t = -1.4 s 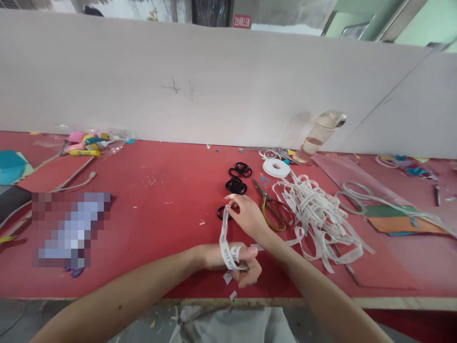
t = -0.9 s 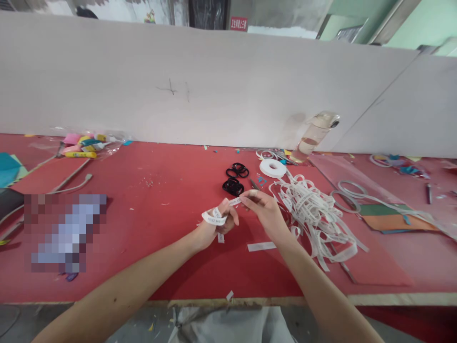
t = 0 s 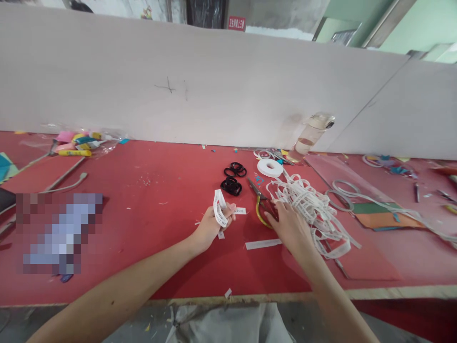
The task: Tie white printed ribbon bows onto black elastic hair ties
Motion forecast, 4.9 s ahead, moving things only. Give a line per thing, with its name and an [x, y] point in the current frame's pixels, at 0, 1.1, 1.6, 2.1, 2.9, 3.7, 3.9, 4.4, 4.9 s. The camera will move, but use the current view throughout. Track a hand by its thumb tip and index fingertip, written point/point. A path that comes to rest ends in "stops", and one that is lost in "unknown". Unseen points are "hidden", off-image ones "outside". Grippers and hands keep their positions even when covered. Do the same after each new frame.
white printed ribbon: [221, 209] [212, 201] stops
yellow-handled scissors: [262, 203] hidden hidden [255, 234] [256, 235] [256, 238] [256, 239] [260, 240] [264, 238]
left hand: [235, 203]/[232, 221] [225, 195]/[223, 203] [227, 197]/[226, 205] [226, 196]/[226, 205] [227, 196]/[227, 203] [230, 198]/[229, 204] [230, 198]/[228, 205] stops

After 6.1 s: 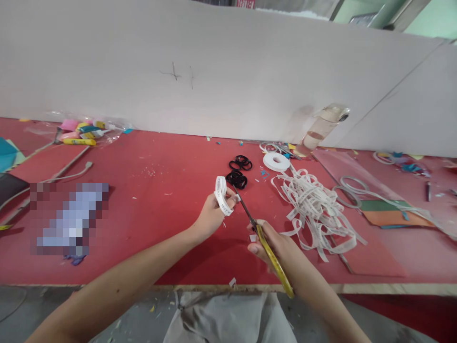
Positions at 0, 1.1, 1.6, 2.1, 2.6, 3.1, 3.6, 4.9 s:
white printed ribbon: [222, 196] [221, 196] [221, 195] [220, 195] [234, 229] [212, 213] [208, 202] [208, 194]
yellow-handled scissors: [263, 237] [264, 238] [270, 203] [274, 201] stops
left hand: [240, 196]/[234, 203] [239, 196]/[233, 202] [238, 194]/[233, 201] [237, 193]/[232, 200] [262, 246]/[254, 267] [230, 201]/[242, 230] [217, 180]/[229, 207] [205, 175]/[228, 190]
right hand: [244, 242]/[256, 241] [248, 240]/[254, 240] [271, 206]/[274, 202] [242, 193]/[237, 194] [246, 186]/[244, 186] [228, 212]/[219, 198] [231, 206]/[228, 206] [231, 201]/[229, 205]

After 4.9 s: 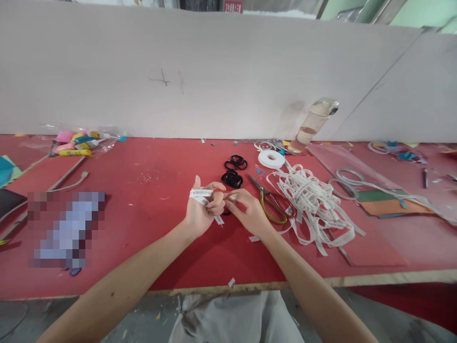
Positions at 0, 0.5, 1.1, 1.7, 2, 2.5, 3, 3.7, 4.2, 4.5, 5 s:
white printed ribbon: [203, 195] [202, 195] [210, 204] [228, 236] [223, 218] [224, 220] [232, 203] [222, 195] [222, 190] stops
left hand: [199, 177]/[222, 190] [200, 178]/[219, 188] [217, 184]/[230, 210] [245, 218]/[257, 269] [229, 194]/[248, 237] [233, 199]/[253, 239] [239, 181]/[263, 211] [227, 174]/[257, 188] [232, 179]/[242, 176] [227, 174]/[241, 171] [236, 182]/[231, 161]
right hand: [227, 201]/[225, 206] [218, 221]/[224, 226] [236, 197]/[230, 198] [228, 225]/[217, 224] [228, 211]/[221, 216] [227, 211]/[224, 212] [241, 197]/[239, 194] [236, 192]/[235, 198] [235, 197]/[235, 201] [234, 204]/[231, 203] [236, 201]/[233, 202]

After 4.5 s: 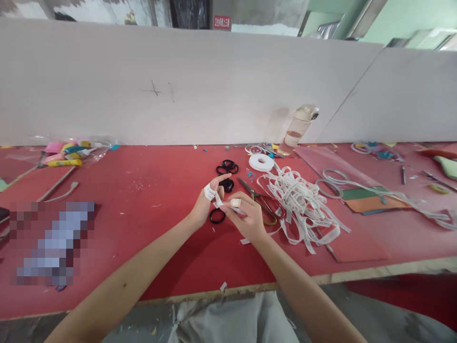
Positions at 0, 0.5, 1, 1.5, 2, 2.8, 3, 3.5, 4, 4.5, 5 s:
left hand: [216, 179]/[230, 175] [225, 187]/[221, 166] [228, 186]/[236, 179] [228, 186]/[230, 174] [217, 178]/[229, 177] [223, 183]/[230, 191] [220, 183]/[225, 191] [217, 178]/[228, 187] [220, 181]/[232, 184] [223, 184]/[228, 173] [220, 181]/[226, 174]
right hand: [224, 208]/[221, 207] [225, 205]/[223, 206] [220, 211]/[223, 215] [222, 208]/[223, 212] [222, 211]/[223, 215] [223, 212]/[224, 215] [220, 214]/[220, 216] [215, 214]/[215, 218] [214, 217]/[214, 220] [216, 213]/[217, 216] [218, 209]/[217, 212]

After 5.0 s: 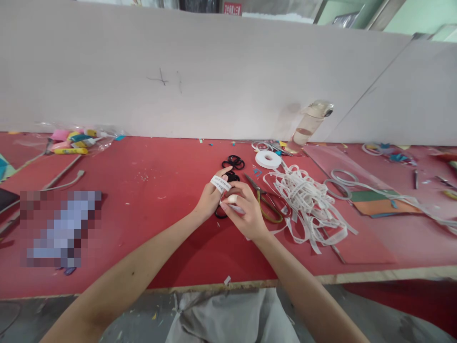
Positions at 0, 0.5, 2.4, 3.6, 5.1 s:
left hand: [227, 176]/[234, 169] [224, 172]/[227, 168] [230, 179]/[233, 176] [233, 179]/[243, 182] [232, 179]/[246, 184]
right hand: [225, 204]/[224, 207] [225, 206]/[222, 207] [224, 207]/[221, 208] [230, 195]/[227, 194] [227, 200]/[228, 199]

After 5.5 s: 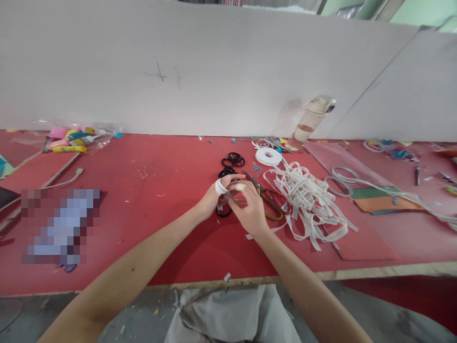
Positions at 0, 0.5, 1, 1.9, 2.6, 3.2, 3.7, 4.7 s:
left hand: [232, 175]/[244, 177] [235, 180]/[242, 177] [230, 179]/[234, 172] [224, 174]/[228, 171] [228, 188]/[233, 177] [229, 183]/[233, 178] [228, 177]/[231, 177] [230, 176]/[239, 181]
right hand: [230, 196]/[227, 192] [231, 193]/[228, 193] [228, 195]/[226, 190] [228, 194]/[226, 183] [226, 196]/[229, 191] [229, 194]/[226, 190] [230, 197]/[223, 190] [226, 197]/[227, 198]

